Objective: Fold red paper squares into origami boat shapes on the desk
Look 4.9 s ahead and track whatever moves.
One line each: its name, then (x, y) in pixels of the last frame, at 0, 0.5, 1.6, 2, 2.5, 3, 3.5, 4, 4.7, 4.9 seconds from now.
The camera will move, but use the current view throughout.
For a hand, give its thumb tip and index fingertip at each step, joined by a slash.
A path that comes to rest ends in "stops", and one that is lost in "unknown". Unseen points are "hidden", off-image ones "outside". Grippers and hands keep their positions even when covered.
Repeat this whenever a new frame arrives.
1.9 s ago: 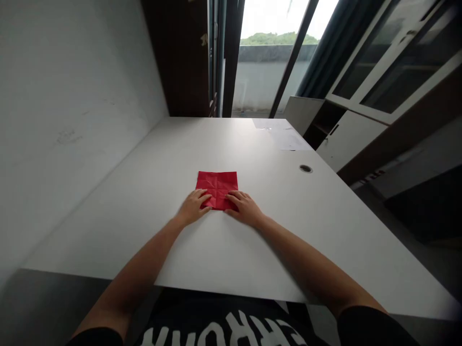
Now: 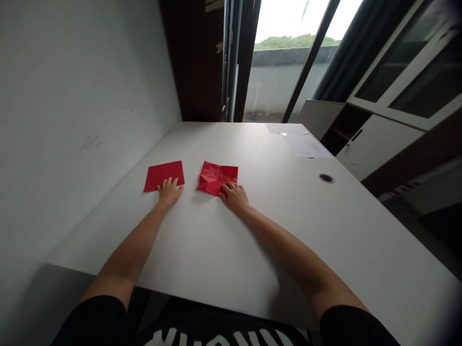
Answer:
creased red paper square: (218, 178) (204, 179) (187, 171) (186, 172) (186, 172) (186, 172) (181, 171) (221, 186) (233, 195) (234, 196)
smooth flat red paper: (165, 176) (186, 180) (171, 172) (170, 178) (170, 178) (170, 178) (164, 177) (171, 173) stops
left hand: (181, 186)/(177, 180) (205, 195)/(203, 195) (191, 183)/(184, 175) (212, 214)/(212, 195) (211, 213)/(212, 196) (189, 195)/(188, 191) (186, 195)/(186, 188) (177, 189)/(175, 183) (241, 217)/(239, 198) (239, 212)/(235, 196)
right hand: (219, 194)/(221, 186) (214, 193)/(212, 182) (233, 205)/(231, 194) (239, 220)/(239, 200) (239, 220)/(238, 201) (212, 188)/(211, 182) (196, 170)/(194, 170) (242, 184)/(238, 187) (259, 203)/(251, 200) (253, 209)/(246, 201)

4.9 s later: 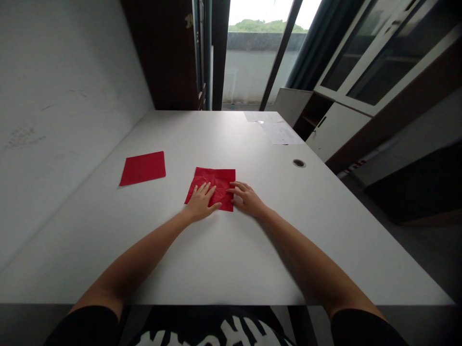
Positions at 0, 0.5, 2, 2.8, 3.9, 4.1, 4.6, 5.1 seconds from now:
left hand: (220, 204)/(216, 187) (187, 190)/(200, 186) (197, 192)/(201, 190) (196, 189)/(195, 173) (212, 195)/(207, 182) (213, 194)/(207, 180) (214, 206)/(213, 190) (206, 191)/(204, 188)
right hand: (235, 199)/(227, 192) (243, 201)/(232, 196) (233, 191)/(228, 189) (232, 187)/(235, 187) (218, 193)/(221, 179) (219, 191)/(223, 178) (222, 190)/(222, 179) (228, 188)/(227, 176)

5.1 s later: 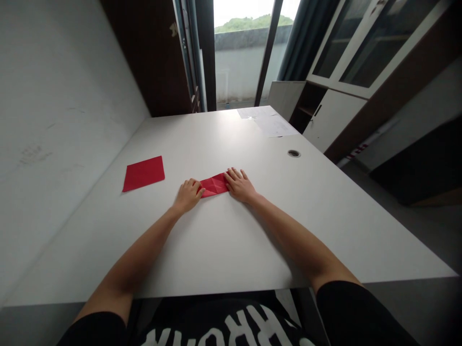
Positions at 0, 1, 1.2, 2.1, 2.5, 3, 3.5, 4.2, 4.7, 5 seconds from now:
creased red paper square: (214, 185) (214, 185) (215, 187) (215, 193) (214, 197) (218, 194) stops
left hand: (204, 189)/(203, 187) (206, 185)/(206, 177) (210, 187)/(207, 175) (209, 182)/(206, 186) (209, 183)/(209, 188) (214, 188)/(213, 189) (206, 188)/(206, 184) (215, 216)/(220, 202) (209, 205)/(212, 193) (210, 203)/(212, 193)
right hand: (226, 185)/(224, 174) (225, 185)/(220, 178) (226, 182)/(219, 178) (222, 179)/(222, 185) (218, 183)/(219, 187) (221, 181)/(224, 187) (226, 186)/(222, 184) (222, 194)/(214, 183) (228, 202)/(219, 187) (227, 201)/(219, 191)

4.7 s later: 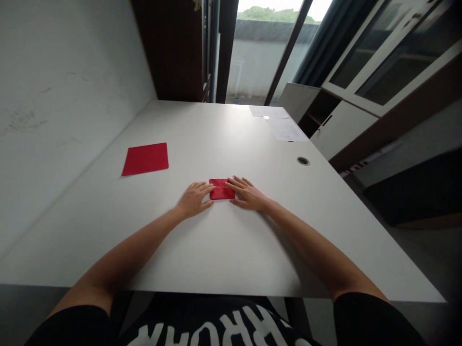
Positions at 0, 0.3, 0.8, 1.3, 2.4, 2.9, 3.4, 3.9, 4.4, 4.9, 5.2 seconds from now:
left hand: (213, 201)/(217, 189) (214, 199)/(217, 190) (212, 195)/(217, 194) (215, 196)/(219, 196) (212, 192)/(214, 194) (206, 197)/(216, 196) (215, 205)/(219, 199) (212, 199)/(218, 186) (213, 193)/(218, 188) (211, 194)/(216, 193) (213, 196)/(214, 197)
right hand: (232, 201)/(225, 184) (231, 199)/(225, 188) (230, 196)/(223, 195) (227, 196)/(223, 194) (227, 195)/(226, 197) (230, 198)/(225, 197) (229, 197)/(225, 192) (227, 198)/(224, 193) (226, 197)/(221, 190) stops

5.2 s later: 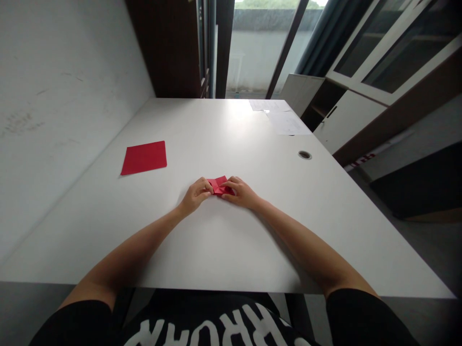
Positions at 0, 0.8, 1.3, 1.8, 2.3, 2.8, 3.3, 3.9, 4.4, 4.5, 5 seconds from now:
left hand: (210, 193)/(212, 195) (220, 207)/(227, 199) (213, 197)/(218, 197) (212, 204)/(217, 189) (209, 193)/(213, 192) (209, 189)/(211, 190) (208, 189)/(209, 182) (216, 204)/(221, 194) (217, 210)/(220, 192) (217, 210)/(219, 192) (210, 210)/(217, 193)
right hand: (223, 196)/(220, 187) (236, 180)/(236, 175) (231, 188)/(223, 180) (229, 196)/(224, 179) (224, 194)/(220, 192) (223, 192)/(227, 196) (223, 192)/(226, 194) (225, 190)/(226, 193) (230, 202)/(219, 195) (230, 205)/(219, 196) (230, 210)/(221, 194)

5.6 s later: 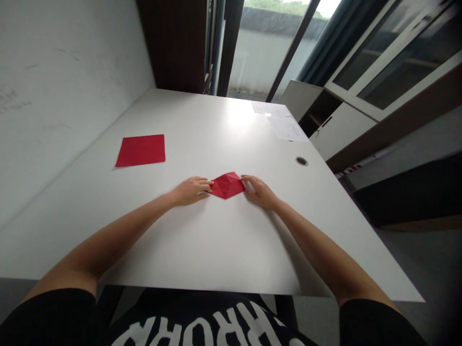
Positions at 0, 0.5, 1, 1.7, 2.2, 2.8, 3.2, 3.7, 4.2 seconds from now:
creased red paper square: (227, 185) (227, 189) (225, 190) (222, 189) (228, 188) (222, 203) (220, 194) (220, 190) (221, 182)
left hand: (209, 196)/(212, 195) (220, 199)/(221, 189) (217, 199)/(222, 191) (215, 199)/(220, 195) (219, 179)/(220, 181) (222, 184)/(223, 187) (213, 173)/(215, 174) (203, 167)/(204, 167) (220, 204)/(224, 190)
right hand: (248, 192)/(240, 181) (243, 193)/(238, 188) (239, 193)/(229, 187) (235, 198)/(227, 197) (246, 178)/(239, 179) (230, 194)/(222, 191) (232, 189)/(225, 188) (234, 187)/(227, 187) (229, 189)/(226, 188)

